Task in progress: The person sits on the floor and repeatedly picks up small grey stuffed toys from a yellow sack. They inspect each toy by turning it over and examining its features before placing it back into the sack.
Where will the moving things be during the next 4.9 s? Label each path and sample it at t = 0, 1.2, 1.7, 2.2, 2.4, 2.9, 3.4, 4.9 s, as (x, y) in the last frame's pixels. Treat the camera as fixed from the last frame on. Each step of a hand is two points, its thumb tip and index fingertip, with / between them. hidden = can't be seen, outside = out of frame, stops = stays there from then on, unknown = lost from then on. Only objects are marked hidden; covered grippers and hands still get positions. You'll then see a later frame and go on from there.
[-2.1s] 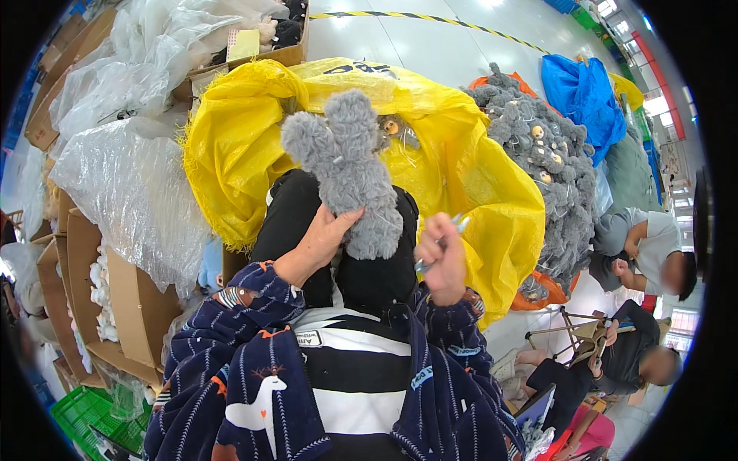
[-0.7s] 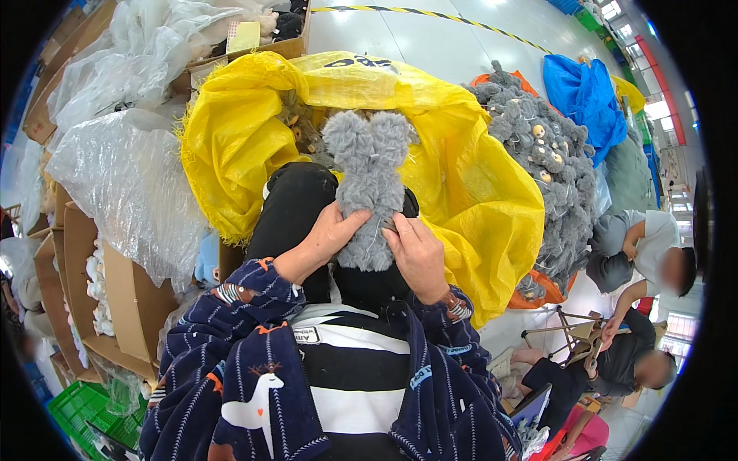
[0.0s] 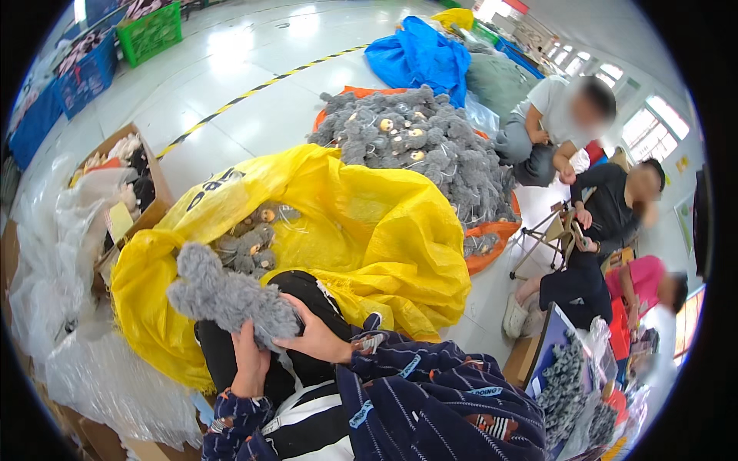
grey plush bunny doll: hidden (238, 266) (238, 266) (217, 278) (216, 283) (145, 284) (213, 377) (233, 400)
small thread snips: hidden (354, 254) (359, 264) (364, 275) (366, 279) (335, 291) (304, 302) (328, 299)
left hand: (251, 319)/(245, 302) (225, 280)/(227, 275) (263, 334)/(263, 334) (241, 310)/(229, 306) (243, 309)/(230, 305) (228, 310)/(208, 292) (291, 381)/(290, 372) (292, 370)/(292, 350)
right hand: (279, 341)/(281, 295) (339, 249)/(342, 234) (363, 261)/(360, 262) (360, 264)/(360, 268) (353, 268)/(355, 268) (309, 282)/(307, 285) (287, 316)/(286, 309) (297, 301)/(297, 296)

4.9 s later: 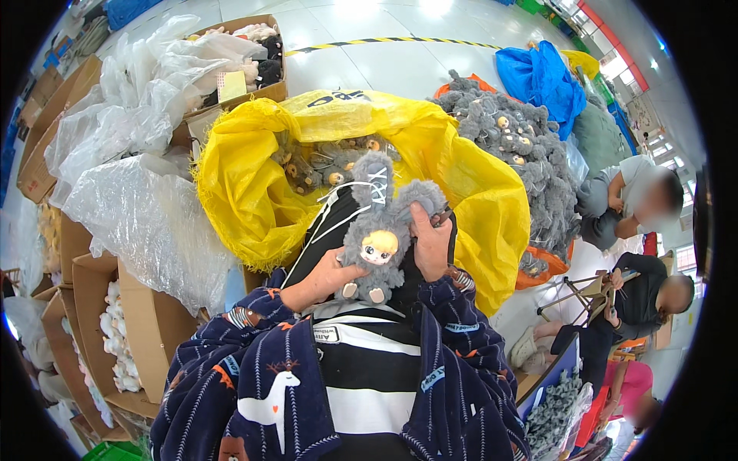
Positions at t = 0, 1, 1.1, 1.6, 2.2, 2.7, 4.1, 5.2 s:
grey plush bunny doll: (379, 240) (356, 194) (359, 192) (432, 162) hidden hidden hidden hidden
grey plush bunny doll: hidden hidden hidden hidden (333, 215) (334, 213) (355, 237) (379, 253)
small thread snips: (441, 217) (407, 246) (388, 248) (416, 224) (442, 201) (442, 194) (406, 210) (421, 220)
left hand: (368, 272)/(373, 256) (359, 232)/(363, 213) (356, 233)/(361, 212) (327, 215)/(332, 200) (311, 242)/(308, 241) (311, 236)/(304, 231) (353, 212)/(358, 211) (364, 287)/(371, 268)
right hand: (415, 206)/(413, 204) (387, 244)/(393, 227) (375, 250)/(382, 234) (470, 186)/(466, 193) (429, 195)/(430, 191) (427, 190)/(428, 187) (382, 215)/(375, 207) (412, 201)/(400, 197)

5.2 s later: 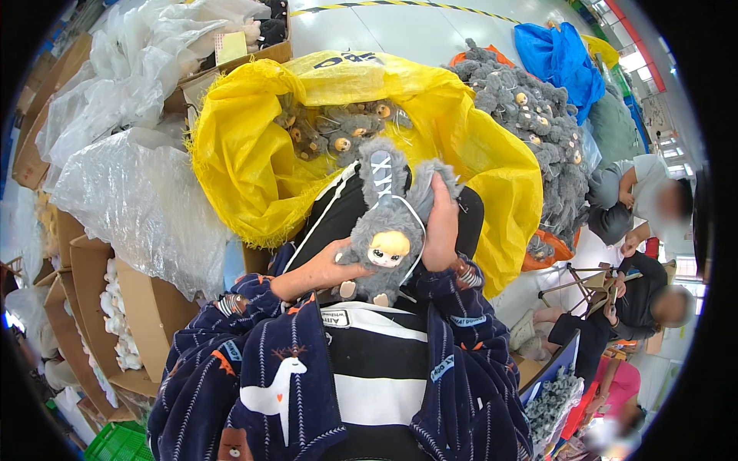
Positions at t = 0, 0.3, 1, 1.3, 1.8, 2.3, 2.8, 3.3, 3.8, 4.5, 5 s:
grey plush bunny doll: (390, 234) (364, 195) (353, 170) (341, 162) (344, 157) hidden hidden hidden hidden hidden hidden
grey plush bunny doll: hidden hidden hidden hidden hidden hidden hidden (353, 185) (314, 140) (374, 169) (373, 208)
small thread snips: (438, 202) (441, 204) (401, 219) (400, 208) (401, 200) (533, 148) (426, 162) (424, 153) (390, 156) (412, 177) (429, 194)
left hand: (372, 271)/(379, 249) (359, 237)/(365, 217) (353, 224)/(360, 198) (342, 218)/(347, 202) (331, 208)/(341, 187) (328, 172)/(329, 165) (330, 197)/(329, 195) (337, 192)/(333, 192) (324, 150)/(326, 150) (347, 219)/(340, 170) (368, 244)/(362, 202)
right hand: (428, 179)/(415, 173) (414, 203)/(411, 194) (378, 220)/(381, 219) (378, 208)/(376, 210) (391, 193)/(388, 195) (518, 137)/(521, 131) (407, 158)/(407, 150) (404, 153)/(401, 145) (378, 158)/(379, 146) (404, 162)/(402, 165) (404, 202)/(400, 196)

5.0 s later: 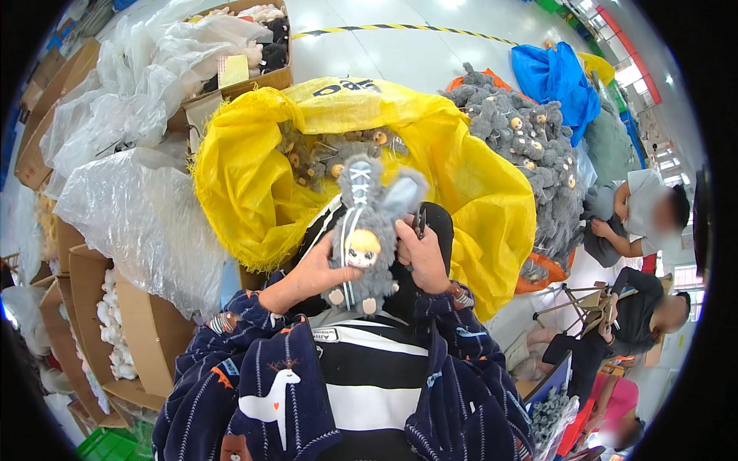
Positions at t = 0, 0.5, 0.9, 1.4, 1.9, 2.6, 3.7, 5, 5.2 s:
grey plush bunny doll: (366, 239) (357, 222) (357, 224) (358, 218) (364, 219) (365, 220) (358, 229) stops
small thread snips: (420, 225) (404, 247) (406, 247) (404, 253) (401, 250) (402, 240) (372, 254) stops
left hand: (359, 273)/(355, 232) (335, 250)/(339, 219) (311, 247)/(311, 237) (355, 248)/(357, 232) (354, 249)/(354, 227) (353, 247)/(354, 226) (353, 257)/(355, 208) (355, 256)/(355, 207) unknown
right hand: (395, 233)/(392, 227) (383, 250)/(378, 251) (384, 249)/(381, 248) (383, 255)/(385, 247) (378, 250)/(389, 233) (375, 248)/(381, 225) (375, 265)/(380, 245) (382, 261)/(381, 244) (382, 261)/(380, 245)

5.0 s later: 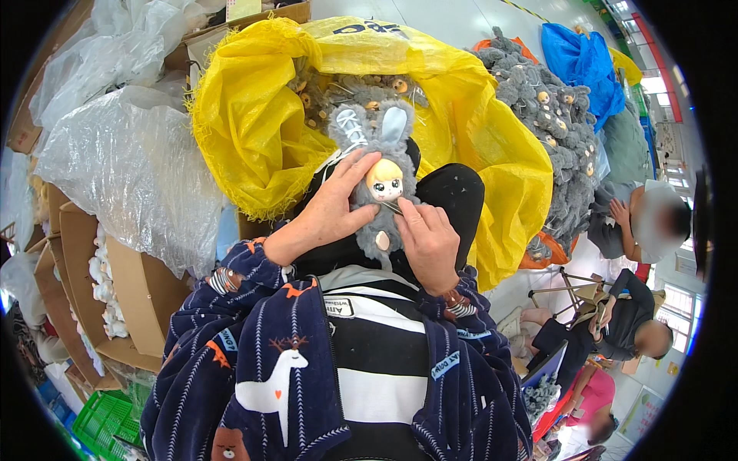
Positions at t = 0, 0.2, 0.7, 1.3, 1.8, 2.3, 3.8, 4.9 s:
small thread snips: (393, 209) (393, 209) (390, 204) (391, 209) (396, 208) (395, 207) (425, 207) (405, 195)
right hand: (403, 220)/(404, 201) (402, 220)/(403, 203) (409, 223)/(402, 202) (398, 217)/(397, 203) (402, 218)/(403, 205) (402, 219)/(403, 204) (414, 208)/(421, 192) (398, 200)/(404, 192)

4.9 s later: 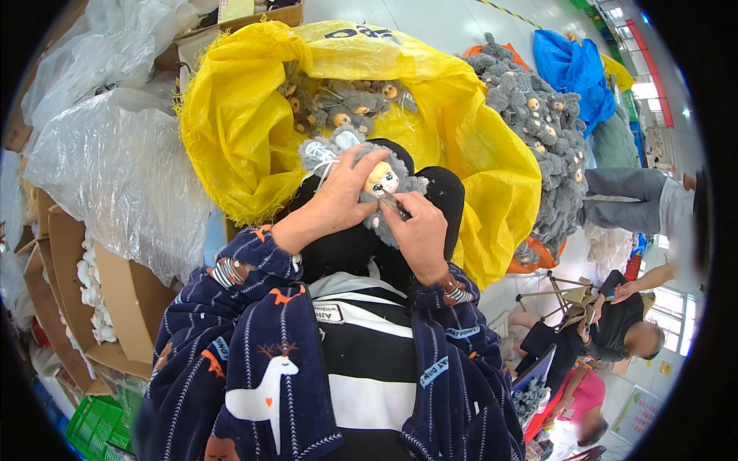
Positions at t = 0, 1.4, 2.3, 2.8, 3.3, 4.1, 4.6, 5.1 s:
left hand: (374, 206)/(385, 154) (381, 207)/(398, 161) stops
right hand: (387, 209)/(393, 201) (411, 216)/(412, 191) stops

